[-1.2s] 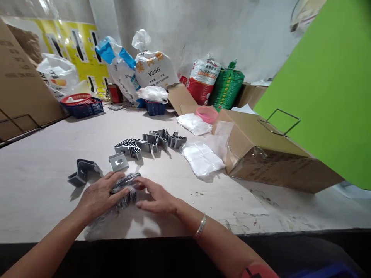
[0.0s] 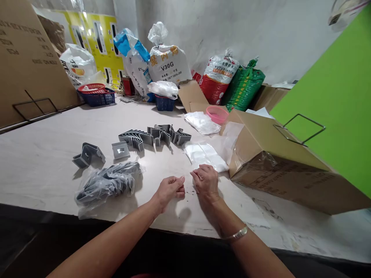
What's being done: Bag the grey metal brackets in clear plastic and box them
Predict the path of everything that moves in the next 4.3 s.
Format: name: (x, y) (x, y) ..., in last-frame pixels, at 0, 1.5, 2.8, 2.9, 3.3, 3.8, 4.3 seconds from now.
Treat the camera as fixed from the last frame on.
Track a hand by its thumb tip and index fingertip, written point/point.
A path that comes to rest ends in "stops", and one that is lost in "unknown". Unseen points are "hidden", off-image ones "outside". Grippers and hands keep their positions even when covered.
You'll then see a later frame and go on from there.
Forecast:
clear plastic bag: (192, 171) (168, 197) (166, 196) (166, 195) (168, 201) (173, 201) (160, 198)
left hand: (189, 175)/(184, 186) (164, 186)/(149, 196) (167, 191)/(154, 195) (166, 190)/(153, 195) (162, 201)/(157, 191) (159, 209)/(157, 207) (160, 220)/(159, 218)
right hand: (193, 171)/(193, 175) (191, 162)/(204, 155) (163, 209)/(171, 201) (168, 205)/(171, 203) (171, 197)/(172, 200) (144, 173)/(148, 172) (96, 156)/(97, 154)

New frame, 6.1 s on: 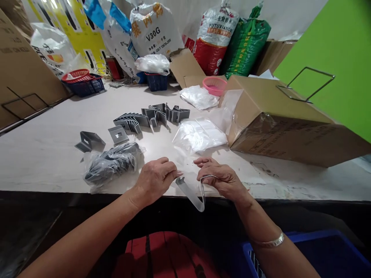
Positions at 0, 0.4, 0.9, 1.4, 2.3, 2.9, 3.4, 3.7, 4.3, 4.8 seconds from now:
grey metal bracket: (194, 193) (191, 182) (171, 169) (169, 163) (166, 165) (167, 167) (168, 174) (152, 155) (127, 156) hidden
clear plastic bag: (191, 184) (188, 176) (173, 162) (170, 162) (169, 166) (166, 169) (167, 177) (151, 156) (125, 157) hidden
left hand: (180, 169)/(172, 178) (188, 178)/(178, 186) (167, 168)/(158, 174) (165, 172)/(155, 182) (160, 171)/(153, 180) (155, 155)/(154, 163) (182, 195)/(174, 179) (139, 168)/(129, 149) (125, 152)/(122, 148) (138, 154)/(132, 148)
right hand: (201, 182)/(198, 185) (194, 169)/(188, 173) (185, 174)/(187, 172) (184, 169)/(189, 167) (180, 165)/(181, 175) (178, 165)/(176, 167) (173, 172)/(161, 165) (162, 158)/(153, 152) (130, 170)/(124, 148) (178, 158)/(178, 162)

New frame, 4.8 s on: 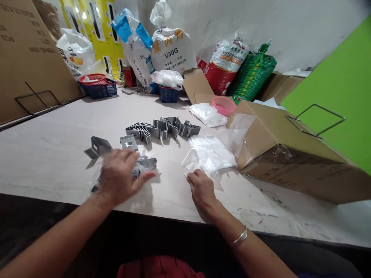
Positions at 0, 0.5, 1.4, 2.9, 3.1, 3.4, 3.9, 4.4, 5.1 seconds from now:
grey metal bracket: (98, 148) (98, 148) (98, 148) hidden hidden (218, 203) (209, 195) (191, 181) (191, 186)
clear plastic bag: (195, 163) (190, 180) (183, 177) hidden (186, 187) (197, 183) (210, 192) (202, 173) (199, 188)
left hand: (158, 173)/(149, 163) (189, 178)/(183, 176) (189, 187)/(181, 175) unknown
right hand: (190, 177)/(189, 181) (197, 180)/(199, 172) (193, 173)/(197, 178) unknown

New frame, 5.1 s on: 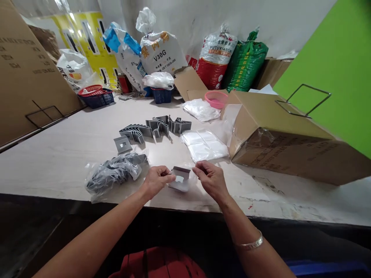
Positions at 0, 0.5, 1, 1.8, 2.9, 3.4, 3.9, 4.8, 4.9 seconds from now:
row of bagged grey brackets: (115, 173) (115, 173) (115, 173) (120, 170) (125, 168) (129, 168) (117, 172) (112, 171) (114, 170)
grey metal bracket: (180, 178) (172, 175) (173, 176) (138, 162) hidden hidden hidden hidden hidden
clear plastic bag: (181, 178) (173, 182) (168, 174) (137, 160) hidden hidden hidden hidden hidden
left hand: (176, 178)/(169, 181) (162, 163)/(160, 171) (177, 191)/(183, 184) (124, 171)/(124, 160) (132, 170)/(131, 157) (127, 167)/(129, 153) (102, 190)/(99, 162) (107, 185)/(105, 169) (107, 186)/(105, 169)
right hand: (193, 170)/(196, 175) (186, 168)/(185, 173) (184, 175)/(173, 165) (143, 158)/(142, 152) (135, 174)/(132, 162) (145, 176)/(153, 160) (141, 171)/(146, 163) (133, 173)/(131, 160) (126, 176)/(129, 163)

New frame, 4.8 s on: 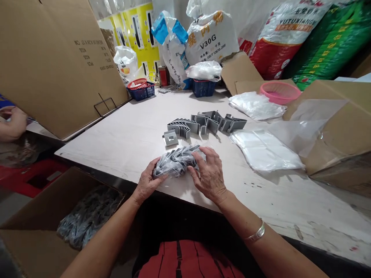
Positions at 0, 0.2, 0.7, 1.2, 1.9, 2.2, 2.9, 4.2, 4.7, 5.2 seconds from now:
clear plastic bag: hidden hidden hidden hidden hidden hidden (250, 159) (243, 195) (253, 195) (251, 189)
left hand: (166, 174)/(161, 158) (166, 174)/(161, 158) (164, 174)/(161, 158) (164, 174)/(159, 159) (168, 173)/(161, 160) (170, 170)/(161, 158) (213, 192)/(211, 185) (230, 177)/(227, 178) (245, 201)/(228, 192) (251, 184)/(230, 181)
right hand: (192, 167)/(191, 154) (185, 169)/(187, 157) (186, 168)/(184, 160) (184, 168)/(183, 159) (178, 171)/(181, 160) (199, 171)/(201, 156) (245, 165)/(243, 169) (259, 183)/(255, 179) (267, 166)/(265, 168) (253, 194)/(256, 194)

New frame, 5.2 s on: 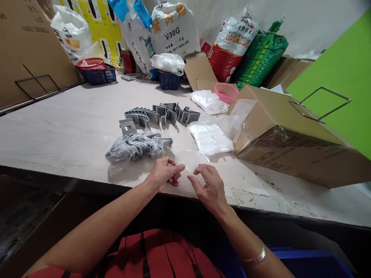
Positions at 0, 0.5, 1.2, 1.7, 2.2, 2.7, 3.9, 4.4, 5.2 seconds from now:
grey metal bracket: (128, 127) (128, 127) (122, 129) (184, 158) (212, 194) (205, 174) (196, 171) (191, 166) (186, 161)
clear plastic bag: (190, 170) (183, 179) (172, 174) (180, 177) (209, 188) (207, 168) (198, 172) (194, 168) (186, 162)
left hand: (188, 165)/(176, 165) (169, 174)/(172, 173) (166, 183)/(164, 183) (172, 169)/(172, 175) (196, 172)/(194, 179) (205, 175)/(195, 177) (190, 173)/(186, 179) (186, 157)/(181, 160) (174, 160)/(167, 143)
right hand: (192, 174)/(194, 174) (188, 173)/(192, 175) (120, 124)/(119, 127) (185, 143)/(182, 143) (222, 181)/(218, 183) (216, 168)/(216, 163) (211, 166)/(214, 171) (209, 165)/(210, 169) (196, 159)/(189, 154)

